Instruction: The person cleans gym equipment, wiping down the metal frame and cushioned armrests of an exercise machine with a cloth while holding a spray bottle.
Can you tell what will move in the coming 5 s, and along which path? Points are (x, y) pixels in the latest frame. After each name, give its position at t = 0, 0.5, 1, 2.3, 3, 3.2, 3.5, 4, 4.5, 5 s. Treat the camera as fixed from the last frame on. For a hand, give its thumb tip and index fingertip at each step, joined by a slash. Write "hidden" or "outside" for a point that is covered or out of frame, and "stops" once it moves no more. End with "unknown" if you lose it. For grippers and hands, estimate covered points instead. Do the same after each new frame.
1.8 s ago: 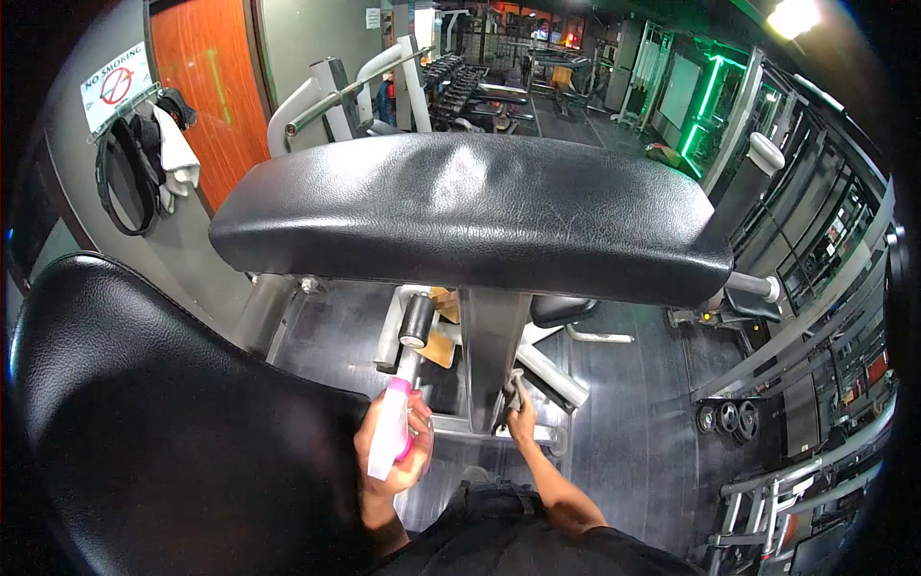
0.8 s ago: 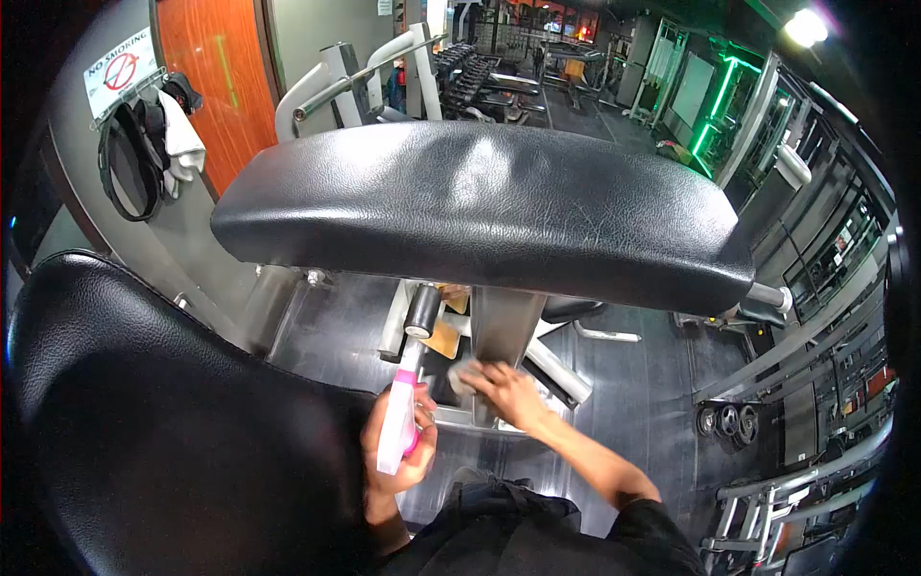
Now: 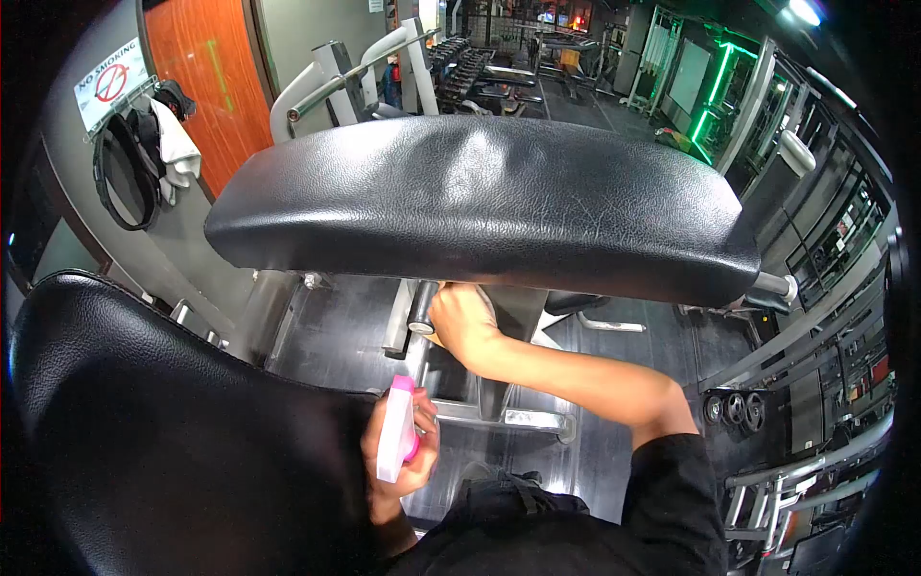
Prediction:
beige cleaning cloth: (483, 353) (481, 394) (494, 346) (523, 340) (555, 360) (541, 333) (521, 363) (541, 324) (527, 372) (529, 339)
right hand: (451, 319)/(454, 306) (466, 406)/(465, 401) (497, 373)/(479, 363) (499, 355)/(503, 335) (542, 370)/(562, 350) (529, 340)/(569, 304) (502, 380)/(525, 349) (531, 323)/(564, 294) (531, 376)/(540, 350) (521, 356)/(533, 330)

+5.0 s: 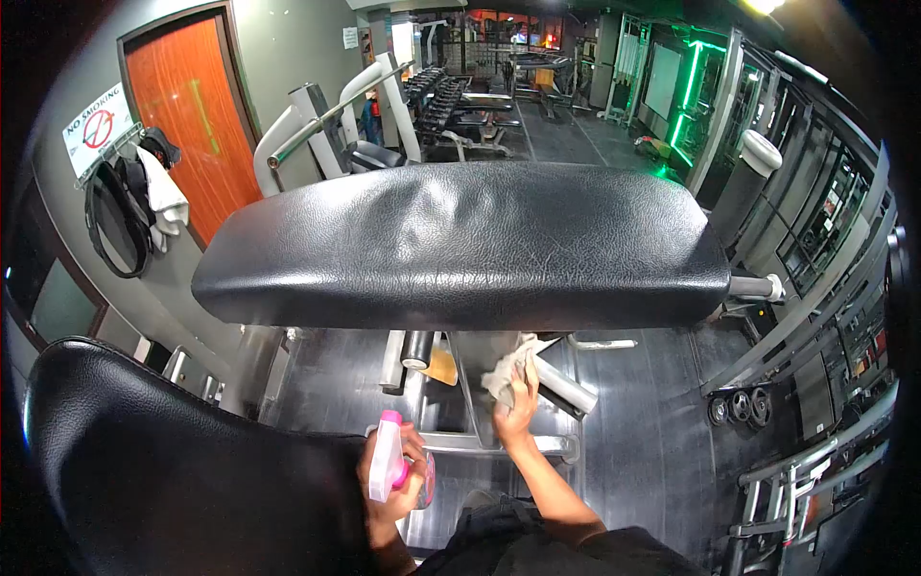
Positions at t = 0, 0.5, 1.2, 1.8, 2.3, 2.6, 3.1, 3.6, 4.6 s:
beige cleaning cloth: (509, 372) (501, 359) (495, 357) (540, 381) (509, 415) (512, 397) (469, 398) (475, 388) (546, 375)
right hand: (504, 388)/(511, 363) (493, 365)/(517, 339) (485, 372)/(488, 336) (530, 401)/(548, 377) (507, 432)/(508, 410) (509, 408)/(513, 386) (475, 413)/(456, 396) (489, 412)/(466, 404) (552, 376)/(553, 361)

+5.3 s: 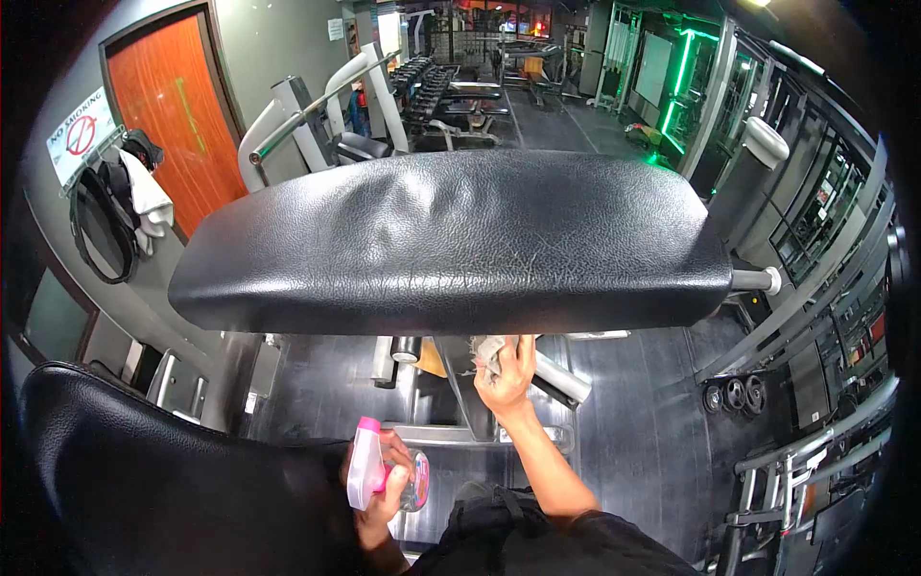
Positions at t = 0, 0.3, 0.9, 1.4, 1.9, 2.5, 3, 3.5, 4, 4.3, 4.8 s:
clear spray bottle with pink nozzle: (384, 469) (384, 468) (385, 472) (394, 477) (390, 490) (390, 489) (392, 488) (394, 487) (380, 488) (387, 493) (394, 493)
beige cleaning cloth: (494, 356) (497, 373) (534, 359) (497, 408) (512, 352) (516, 407) (495, 364) (506, 397) (493, 374) (511, 439) (495, 358)
left hand: (406, 464)/(385, 431) (407, 465)/(386, 432) (406, 463)/(390, 436) (417, 475)/(404, 452) (413, 487)/(401, 462) (412, 483)/(398, 457) (413, 487)/(402, 462) (413, 482)/(402, 460) (376, 483)/(369, 454) (387, 494)/(377, 463) (389, 487)/(381, 456)
right hand: (479, 350)/(500, 320) (486, 376)/(493, 355) (513, 365)/(540, 343) (497, 422)/(503, 395) (486, 358)/(516, 325) (509, 412)/(514, 397) (484, 378)/(489, 358) (513, 417)/(519, 399) (481, 402)/(481, 378) (517, 425)/(517, 408) (487, 377)/(489, 354)

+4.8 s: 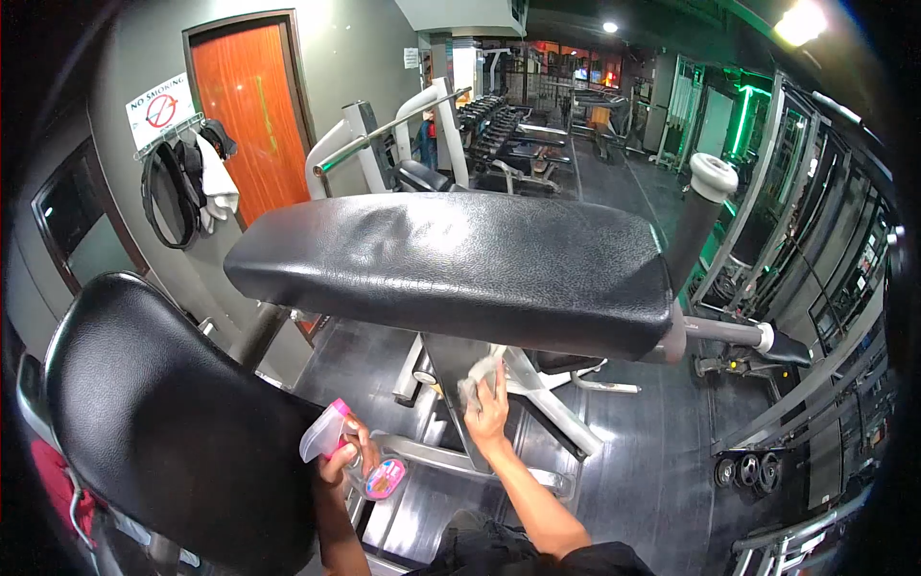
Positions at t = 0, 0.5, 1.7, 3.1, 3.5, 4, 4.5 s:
clear spray bottle with pink nozzle: (354, 455) (356, 451) (386, 484) (427, 511) (418, 515) (409, 479) (387, 471)
beige cleaning cloth: (482, 377) (515, 405) (484, 374) (520, 381) (490, 416) (493, 440) (460, 433)
left hand: (351, 448)/(354, 422) (357, 444)/(358, 418) (402, 475)/(398, 467) (451, 507)/(444, 493) (438, 505)/(431, 498) (420, 470)/(418, 449) (400, 465)/(394, 435)
right hand: (473, 394)/(477, 372) (515, 416)/(527, 395) (475, 392)/(478, 368) (509, 399)/(522, 379) (486, 428)/(486, 407) (512, 431)/(498, 423) (481, 420)/(449, 424)

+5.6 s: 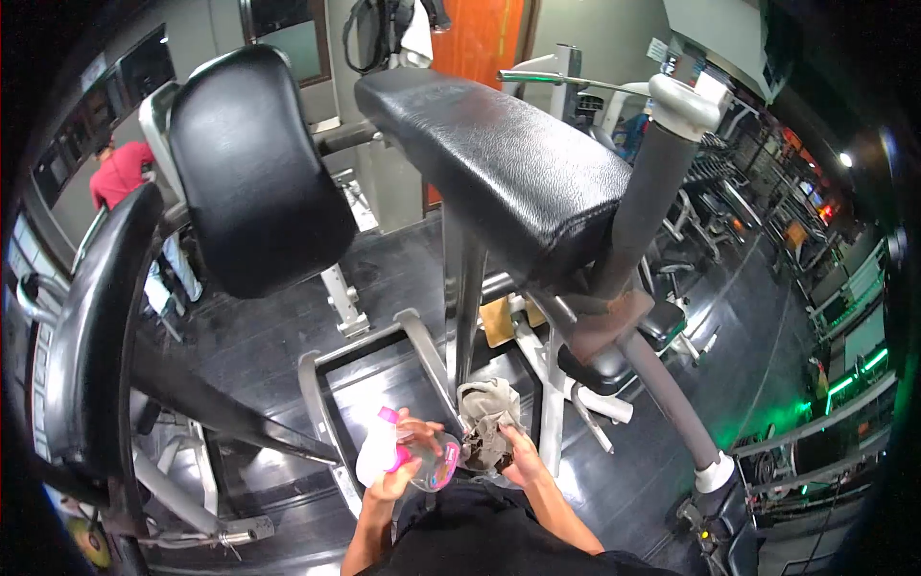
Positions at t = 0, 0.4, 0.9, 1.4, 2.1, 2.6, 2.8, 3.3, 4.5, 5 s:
clear spray bottle with pink nozzle: (410, 452) (390, 540) outside outside outside (230, 541) (148, 554) (113, 491) (93, 329) (81, 376)
beige cleaning cloth: (488, 423) (480, 474) outside outside outside outside (213, 575) (192, 500) (165, 395) (144, 448)
left hand: (421, 453)/(401, 401) (410, 533)/(386, 496) outside outside outside (221, 530)/(218, 523) (151, 551)/(149, 541) (110, 483)/(114, 472) (95, 332)/(96, 311) (78, 387)/(77, 383)
right hand: (500, 422)/(481, 410) (495, 477)/(476, 459) (506, 567)/(460, 566) outside outside outside/(233, 574) outside/(215, 558) (192, 519)/(200, 491) (158, 403)/(172, 389) (135, 458)/(153, 439)

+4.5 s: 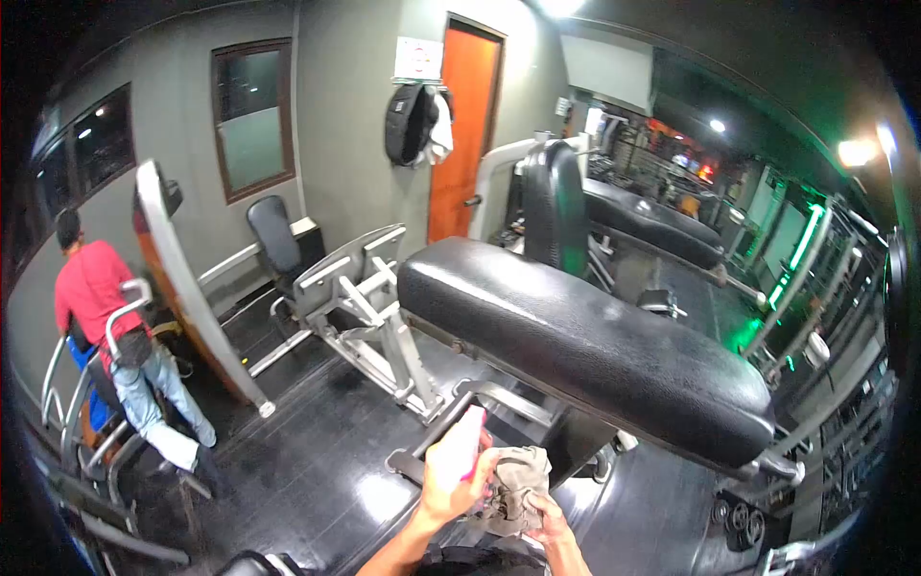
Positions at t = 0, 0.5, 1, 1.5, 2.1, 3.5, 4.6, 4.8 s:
clear spray bottle with pink nozzle: (463, 458) (587, 484) (442, 498) (430, 510) (449, 497) (417, 491) (500, 485) (508, 475)
beige cleaning cloth: (517, 488) (603, 513) (523, 434) (424, 292) (563, 375) (421, 284) (749, 454) (749, 450)
left hand: (496, 448)/(487, 415) (608, 490)/(610, 484) (465, 496)/(471, 487) (450, 505)/(452, 494) (467, 493)/(470, 481) (427, 483)/(427, 466) (514, 488)/(520, 477) (528, 476)/(535, 465)
right hand: (529, 495)/(510, 481) (615, 524)/(597, 498) (528, 449)/(523, 422) (389, 310)/(386, 281) (558, 405)/(546, 373) (385, 307)/(389, 284) (734, 457)/(750, 452) (727, 458)/(748, 448)

